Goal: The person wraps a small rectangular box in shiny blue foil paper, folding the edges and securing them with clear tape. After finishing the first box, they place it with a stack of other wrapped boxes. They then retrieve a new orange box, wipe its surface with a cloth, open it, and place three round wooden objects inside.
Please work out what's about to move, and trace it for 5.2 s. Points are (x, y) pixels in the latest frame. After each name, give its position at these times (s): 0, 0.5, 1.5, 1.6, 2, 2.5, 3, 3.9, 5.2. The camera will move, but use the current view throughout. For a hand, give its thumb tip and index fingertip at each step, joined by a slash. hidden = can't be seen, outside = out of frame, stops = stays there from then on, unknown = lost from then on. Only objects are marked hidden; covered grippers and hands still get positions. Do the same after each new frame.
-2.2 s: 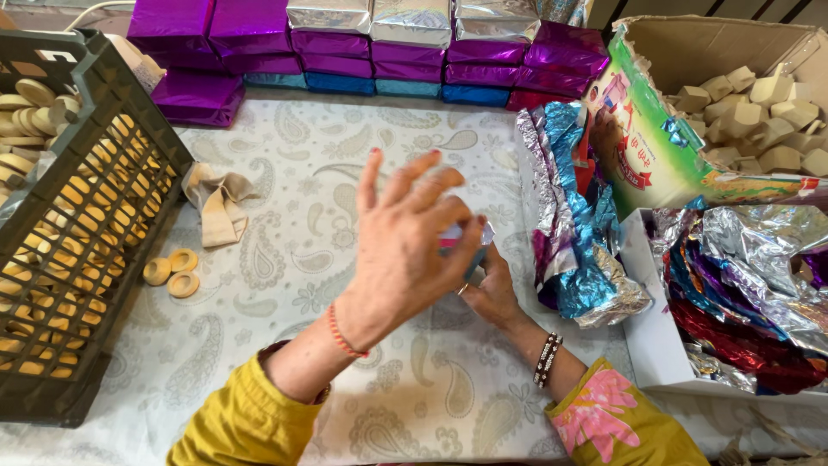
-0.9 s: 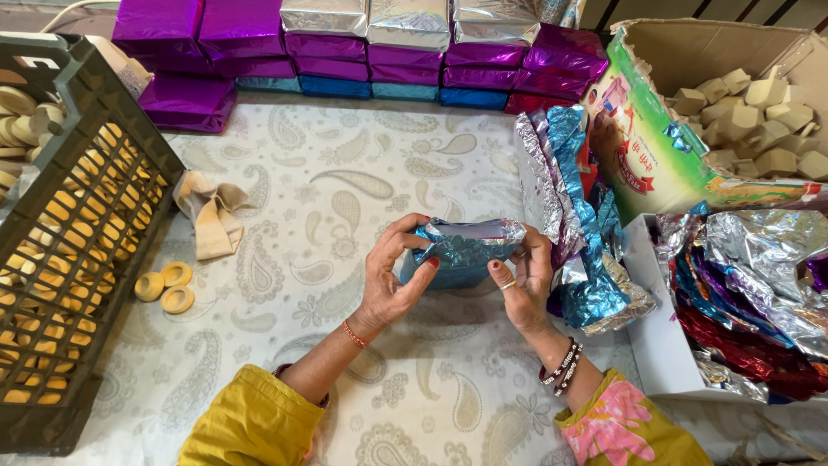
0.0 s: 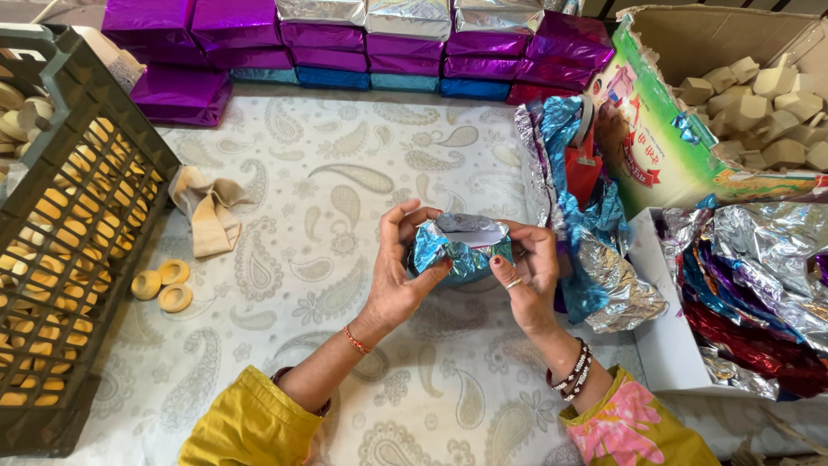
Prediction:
left hand: (447, 267)/(417, 203) (445, 267)/(431, 249) (453, 265)/(448, 203) (451, 267)/(443, 209) (450, 262)/(433, 243) (448, 264)/(407, 193) (453, 260)/(418, 232) (436, 267)/(428, 205) (448, 259)/(435, 224)
right hand: (495, 258)/(510, 231) (494, 258)/(501, 240) (492, 258)/(491, 223) (492, 259)/(487, 226) (494, 256)/(489, 230) (493, 259)/(488, 243) (493, 258)/(490, 240) (495, 259)/(491, 243) (493, 261)/(489, 250)

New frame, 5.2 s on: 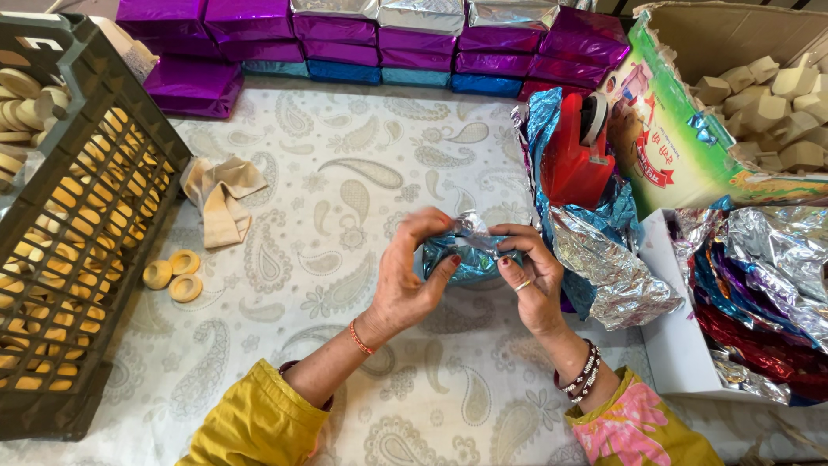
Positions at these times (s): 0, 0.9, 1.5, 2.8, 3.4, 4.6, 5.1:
left hand: (457, 256)/(444, 221) (455, 267)/(455, 256) (451, 265)/(448, 259) (443, 266)/(452, 256) (439, 264)/(446, 266) (441, 266)/(442, 258) (445, 264)/(455, 258)
right hand: (502, 259)/(498, 248) (498, 268)/(498, 239) (485, 272)/(497, 240) (501, 263)/(500, 261) (503, 263)/(493, 259) (493, 266)/(492, 249) (491, 267)/(493, 241)

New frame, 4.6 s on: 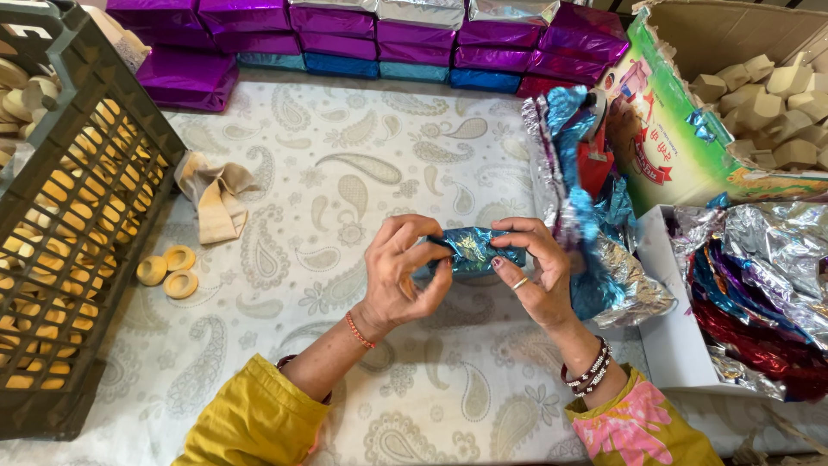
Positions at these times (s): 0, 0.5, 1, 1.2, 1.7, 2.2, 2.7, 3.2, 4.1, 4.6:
left hand: (444, 263)/(446, 255) (448, 260)/(458, 255) (447, 267)/(457, 265) (445, 262)/(458, 256) (445, 258)/(457, 257) (445, 253)/(450, 232) (444, 246)/(451, 238) (447, 249)/(445, 220) (457, 258)/(446, 251) (446, 269)/(448, 252)

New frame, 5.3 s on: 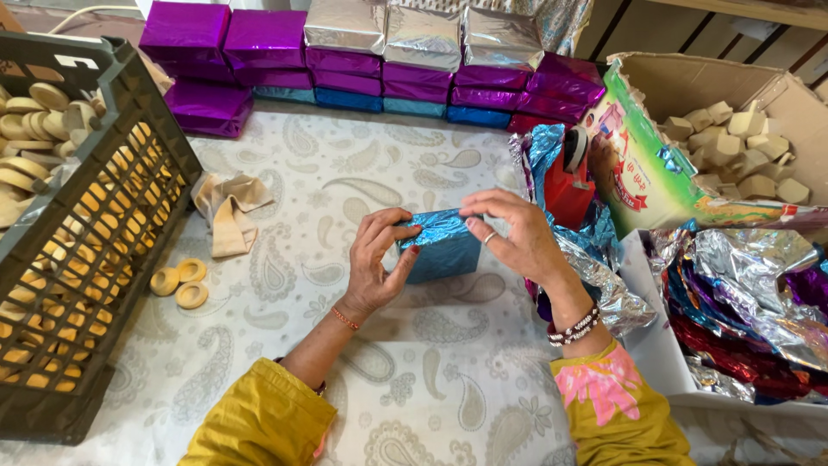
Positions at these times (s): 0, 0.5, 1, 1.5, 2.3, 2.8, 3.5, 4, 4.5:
left hand: (415, 247)/(416, 231) (428, 259)/(429, 240) (430, 258)/(431, 242) (435, 261)/(434, 247) (430, 250)/(429, 239) (431, 255)/(430, 245) (432, 255)/(431, 246) (432, 253)/(430, 243) (429, 251)/(424, 235)
right hand: (470, 227)/(465, 214) (473, 241)/(474, 230) (476, 228)/(480, 224) (472, 240)/(472, 225) (476, 227)/(469, 222) (494, 217)/(491, 211) (484, 229)/(486, 224) (480, 241)/(479, 229) (461, 252)/(453, 228)

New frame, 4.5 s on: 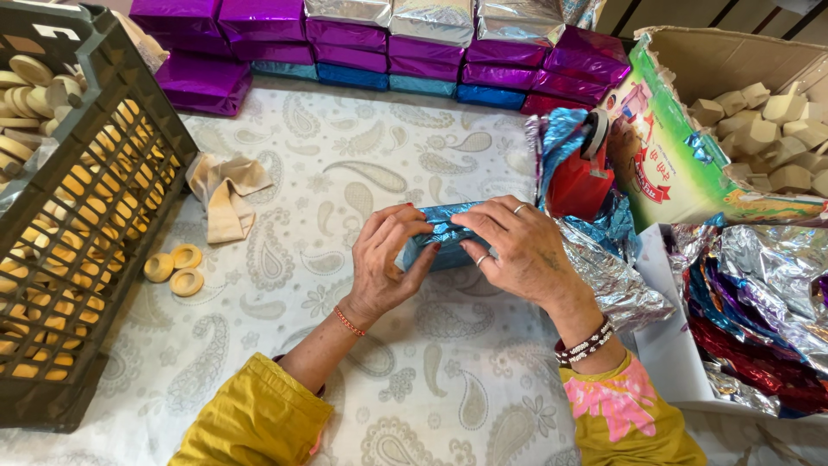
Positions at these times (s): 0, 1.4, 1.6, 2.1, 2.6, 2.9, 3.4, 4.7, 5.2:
left hand: (433, 245)/(427, 229) (434, 231)/(437, 222) (440, 230)/(440, 217) (437, 232)/(440, 223) (437, 233)/(440, 224) (440, 236)/(442, 226) (445, 237)/(429, 230) (438, 237)/(436, 228) (442, 244)/(438, 224)
right hand: (467, 247)/(458, 222) (473, 228)/(468, 214) (474, 226)/(470, 218) (472, 227)/(471, 220) (483, 226)/(484, 214) (474, 237)/(474, 219) (469, 234)/(471, 226) (468, 250)/(466, 233) (472, 241)/(463, 233)

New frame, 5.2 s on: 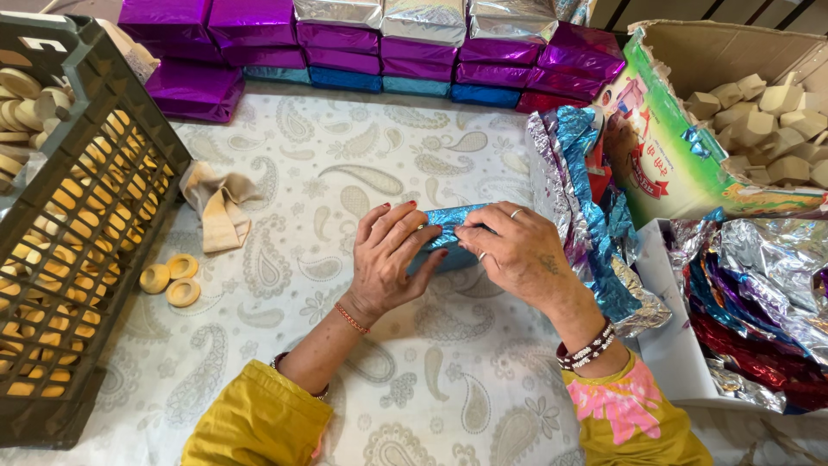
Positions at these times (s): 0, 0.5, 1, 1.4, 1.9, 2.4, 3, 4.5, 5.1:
right hand: (471, 244)/(463, 237) (488, 234)/(488, 208) (493, 229)/(492, 210) (542, 200)/(548, 171) (617, 138)/(614, 137) (582, 156)/(588, 168) (584, 157)/(585, 161) (598, 175)/(597, 179) (589, 173)/(585, 178)

